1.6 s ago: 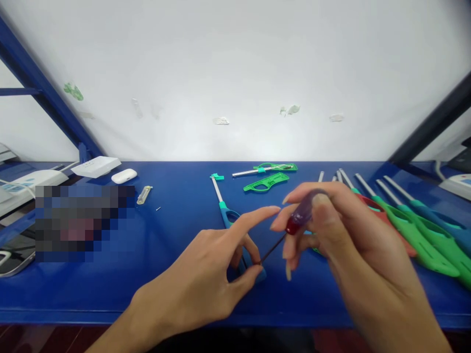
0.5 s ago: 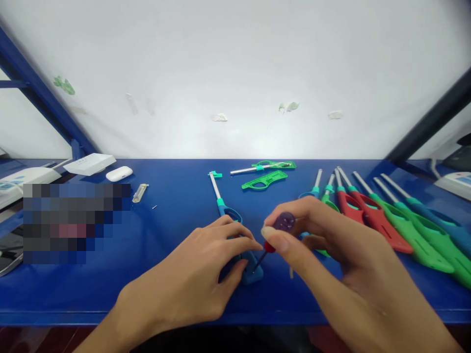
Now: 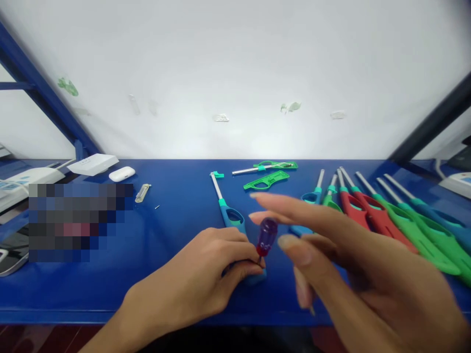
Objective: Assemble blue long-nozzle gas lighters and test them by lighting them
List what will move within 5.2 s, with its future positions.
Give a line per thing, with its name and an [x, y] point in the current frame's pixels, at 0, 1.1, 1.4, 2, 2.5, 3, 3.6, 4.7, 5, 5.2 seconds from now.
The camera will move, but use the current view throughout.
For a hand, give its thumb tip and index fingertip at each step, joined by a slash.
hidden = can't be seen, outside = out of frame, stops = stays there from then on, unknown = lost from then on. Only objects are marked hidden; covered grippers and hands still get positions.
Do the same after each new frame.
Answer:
screwdriver with purple and red handle: [263, 249] [264, 255] [271, 254] [270, 254] [265, 251] [278, 231] [284, 242] [283, 243] [290, 229] [282, 242]
blue long-nozzle lighter: [231, 218] [229, 218] [228, 215] [228, 215] [228, 213] [223, 215] [219, 217] stops
left hand: [261, 264]/[265, 280] [258, 266]/[262, 286] [260, 261]/[268, 277] [259, 261]/[274, 270] [247, 278]/[275, 256] [250, 273]/[274, 256] [261, 267]/[271, 262] [263, 272]/[276, 259] stops
right hand: [272, 236]/[254, 204] [280, 255]/[252, 240] [254, 257]/[270, 239] [257, 259]/[265, 243] [278, 243]/[268, 242] [262, 236]/[279, 221] [261, 240]/[282, 242] [289, 234]/[271, 222] [265, 222]/[273, 222] [258, 216]/[263, 201]

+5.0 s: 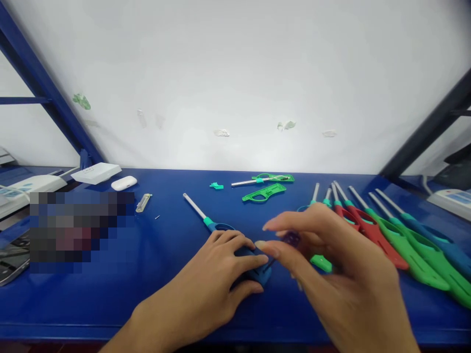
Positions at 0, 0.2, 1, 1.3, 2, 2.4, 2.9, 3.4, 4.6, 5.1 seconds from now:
screwdriver with purple and red handle: [287, 242] [280, 255] [279, 255] [292, 245] [271, 214] stops
blue long-nozzle lighter: [219, 228] [218, 229] [219, 228] [219, 228] [216, 226] [226, 224] [215, 233] [253, 207] [235, 206] [235, 205]
left hand: [263, 288]/[276, 266] [263, 287]/[275, 269] [261, 288]/[276, 264] [261, 287]/[274, 262] [248, 268]/[272, 268] [267, 278]/[274, 276] [268, 274]/[280, 268] [239, 243]/[231, 201] [275, 264]/[240, 215] [273, 264]/[238, 215]
right hand: [264, 236]/[271, 235] [258, 230]/[262, 216] [289, 242]/[278, 239] [312, 222]/[306, 215] [270, 241]/[257, 230] [256, 244]/[239, 230] [255, 225]/[235, 238] [258, 227]/[246, 210] unknown

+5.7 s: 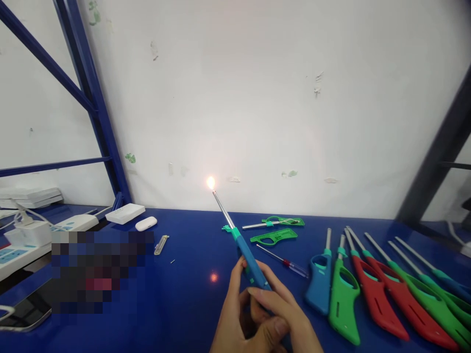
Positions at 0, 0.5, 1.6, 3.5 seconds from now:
blue long-nozzle lighter: [247, 254] [245, 255] [260, 251] [263, 252]
left hand: [282, 311]/[246, 257] [280, 307]/[240, 256] [293, 322]/[249, 256] [298, 340]/[247, 257]
right hand: [255, 280]/[246, 264] [252, 282]/[242, 261] [268, 273]/[256, 256] [281, 272]/[262, 256]

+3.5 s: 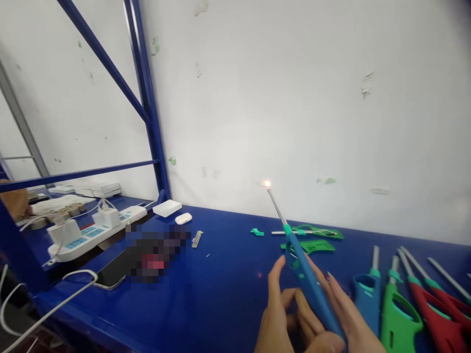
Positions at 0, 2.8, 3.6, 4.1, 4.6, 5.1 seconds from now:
blue long-nozzle lighter: [300, 259] [310, 260] outside outside stops
left hand: [345, 352]/[281, 262] [339, 337]/[285, 262] outside/[320, 298] outside/[331, 314] [290, 327]/[298, 296] [227, 292]/[234, 269]
right hand: [324, 281]/[298, 262] [312, 273]/[293, 266] [470, 328]/[470, 320] unknown

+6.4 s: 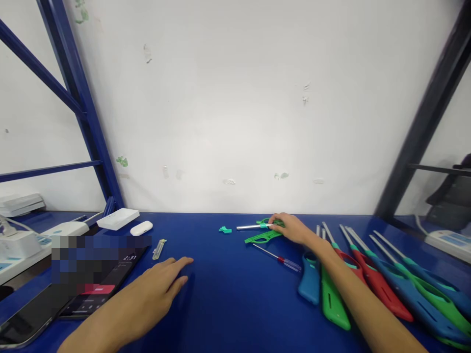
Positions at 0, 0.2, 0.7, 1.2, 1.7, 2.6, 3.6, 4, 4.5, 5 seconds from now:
green lighter shell half: [274, 222] [276, 223] [280, 202] [252, 273] [245, 278] [226, 296] stops
metal nozzle tube with teal collar and wires: [256, 227] [257, 227] [262, 203] [258, 222] [269, 247] [288, 266] [251, 265] [253, 269] [251, 277] [239, 263]
left hand: [184, 277]/[191, 260] [189, 283]/[197, 265] [204, 292]/[213, 272] [246, 290]/[245, 255] [242, 290]/[260, 275] [209, 274]/[216, 275] [225, 264]/[227, 275] [222, 268]/[227, 278] [229, 286]/[232, 269] [217, 262]/[221, 270]
right hand: [270, 227]/[268, 220] [270, 226]/[269, 220] [277, 201]/[276, 198] [255, 245]/[246, 247] [258, 265]/[252, 266] [266, 264]/[263, 256] [282, 251]/[273, 250] [283, 260]/[285, 271] [279, 261]/[292, 292] [293, 250]/[282, 264]

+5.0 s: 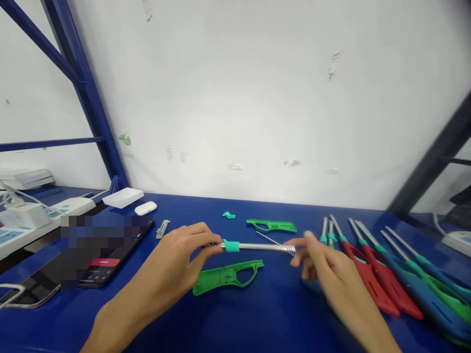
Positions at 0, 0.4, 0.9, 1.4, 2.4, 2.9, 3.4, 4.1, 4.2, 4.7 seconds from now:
green lighter shell half: [227, 277] [227, 277] [230, 270] [227, 234] stops
green lighter shell half: [272, 226] [269, 222] [288, 223] [340, 251] [278, 283] [278, 283] [270, 301] [263, 304] stops
metal nozzle tube with teal collar and wires: [246, 246] [238, 226] [256, 306] [246, 264] [307, 259] [308, 266] [317, 256] [281, 279] [282, 277] [287, 270]
left hand: [222, 243]/[225, 251] [218, 234]/[219, 235] [229, 285]/[226, 305] [227, 255]/[225, 269] [301, 293]/[314, 317] [266, 282]/[268, 258] [244, 305]/[260, 289] [241, 243]/[246, 230] [241, 241]/[248, 232] [240, 243]/[250, 234]
right hand: [302, 238]/[288, 251] [268, 229]/[267, 220] [291, 229]/[279, 214] [351, 273]/[333, 239] [303, 260]/[291, 273] [305, 265]/[291, 281] [318, 259]/[300, 270] [280, 287]/[280, 289] [280, 286]/[281, 287] [286, 278]/[292, 271]

